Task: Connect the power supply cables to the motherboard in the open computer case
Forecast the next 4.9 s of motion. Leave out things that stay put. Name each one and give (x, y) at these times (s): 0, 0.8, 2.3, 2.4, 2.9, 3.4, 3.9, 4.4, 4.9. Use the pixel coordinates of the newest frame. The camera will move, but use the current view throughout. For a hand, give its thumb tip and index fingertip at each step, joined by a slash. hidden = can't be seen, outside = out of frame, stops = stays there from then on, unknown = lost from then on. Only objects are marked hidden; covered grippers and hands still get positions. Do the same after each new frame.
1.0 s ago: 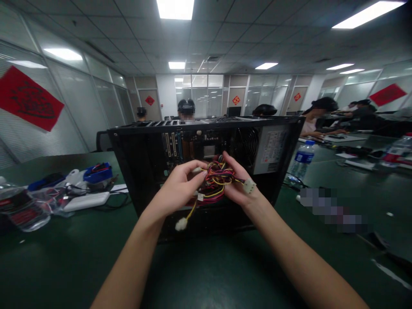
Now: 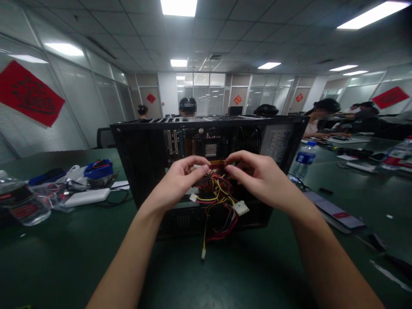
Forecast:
multicolored power supply cable bundle: (216, 194) (222, 196) (216, 211) (217, 211) (212, 202) (210, 194) (210, 191) (215, 192) (216, 190)
left hand: (212, 168)/(211, 168) (219, 177)/(225, 179) (218, 199)/(222, 191) (217, 198)/(220, 190) (209, 179)/(211, 174) (212, 174)/(212, 174) (214, 171)/(214, 169) (217, 170)/(217, 169) (220, 167)/(221, 176)
right hand: (227, 168)/(224, 169) (221, 178)/(220, 179) (211, 190)/(212, 193) (210, 189)/(211, 191) (214, 182)/(209, 182) (211, 175)/(208, 176) (214, 172)/(206, 171) (218, 172)/(211, 172) (223, 168)/(217, 170)

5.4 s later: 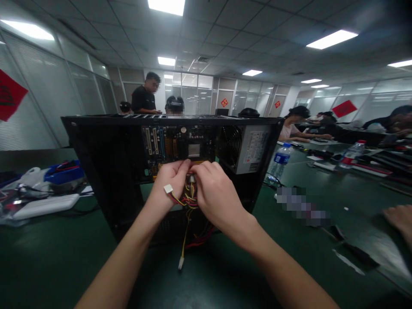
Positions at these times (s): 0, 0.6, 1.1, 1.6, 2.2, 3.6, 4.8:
multicolored power supply cable bundle: (191, 197) (196, 195) (201, 194) (200, 200) (200, 204) (214, 190) (204, 197)
left hand: (193, 160)/(196, 175) (195, 168)/(201, 171) (201, 166)/(202, 165) (203, 170)/(204, 170) (201, 174)/(201, 172) (213, 195)/(216, 165) (204, 182)/(205, 158)
right hand: (200, 177)/(191, 176) (199, 168)/(193, 172) (199, 169)/(195, 170) (200, 177)/(196, 177) (208, 189)/(195, 194) (222, 168)/(218, 163) (210, 165)/(210, 160)

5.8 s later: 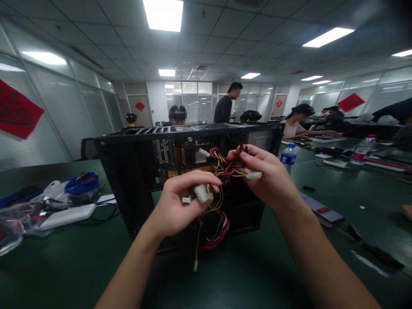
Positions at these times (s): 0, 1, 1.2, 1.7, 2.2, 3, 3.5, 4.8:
multicolored power supply cable bundle: (221, 178) (216, 186) (218, 186) (222, 180) (228, 178) (220, 181) (223, 181) (219, 167)
left hand: (210, 192)/(218, 179) (223, 206)/(227, 201) (218, 197)/(223, 204) (210, 186)/(213, 176) (227, 188)/(225, 190) (221, 184)/(220, 183) (224, 183)/(223, 177) (227, 196)/(235, 173)
right hand: (236, 154)/(233, 155) (226, 174)/(221, 172) (221, 175)/(220, 175) (238, 162)/(238, 169) (235, 153)/(239, 159) (231, 177)/(231, 164) (224, 184)/(230, 173) (228, 171)/(221, 155)

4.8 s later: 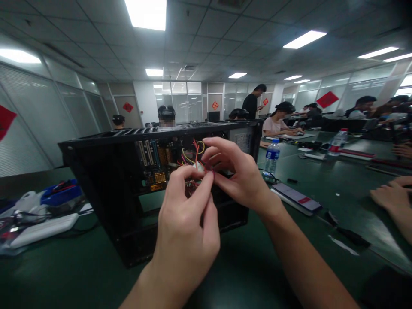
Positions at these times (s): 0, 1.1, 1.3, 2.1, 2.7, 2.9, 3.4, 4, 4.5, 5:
multicolored power supply cable bundle: (198, 167) (203, 202) (211, 188) (215, 197) (210, 186) (212, 192) (208, 202) (195, 196) (186, 198) (188, 199)
left hand: (206, 196)/(213, 172) (190, 184)/(200, 174) (181, 187)/(196, 180) (204, 185)/(206, 192) (187, 177)/(188, 168) (196, 180)/(197, 171) (185, 175)/(190, 169) (175, 171)/(179, 164) (172, 167)/(175, 163) (184, 170)/(189, 164)
right hand: (208, 171)/(199, 155) (206, 181)/(200, 177) (219, 157)/(205, 161) (207, 169)/(201, 173) (216, 168)/(212, 167) (214, 171)/(209, 163) (209, 187)/(205, 185) (218, 188)/(207, 178) (189, 200)/(186, 188) (189, 192)/(189, 178)

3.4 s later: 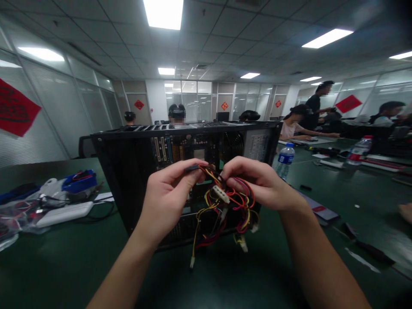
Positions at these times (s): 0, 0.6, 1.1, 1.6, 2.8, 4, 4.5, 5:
multicolored power supply cable bundle: (227, 199) (213, 192) (203, 194) (205, 195) (219, 194) (215, 187) (213, 192) (202, 187)
left hand: (204, 171)/(208, 165) (195, 166)/(197, 160) (192, 163)/(193, 159) (203, 166)/(206, 161) (213, 200)/(220, 168) (208, 176)/(213, 178) (217, 188)/(217, 171) (193, 166)/(195, 161)
right hand: (227, 184)/(223, 182) (236, 186)/(225, 175) (205, 196)/(203, 184) (205, 188)/(206, 174) (233, 157)/(231, 151) (231, 171)/(240, 160) (216, 174)/(231, 173) (205, 194)/(203, 193)

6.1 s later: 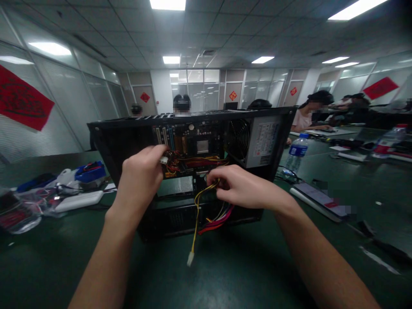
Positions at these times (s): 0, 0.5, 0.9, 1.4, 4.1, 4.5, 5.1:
multicolored power supply cable bundle: (208, 185) (226, 174) (222, 186) (211, 175) (230, 175) (228, 176) (219, 172)
left hand: (155, 163)/(170, 151) (213, 182)/(222, 159) (205, 193)/(220, 185) (188, 175)/(194, 170) unknown
right hand: (220, 191)/(210, 190) (234, 155)/(234, 149) (228, 158)/(220, 148) (218, 191)/(224, 191) (222, 155)/(232, 160) (233, 137)/(232, 163) (220, 148)/(210, 152)

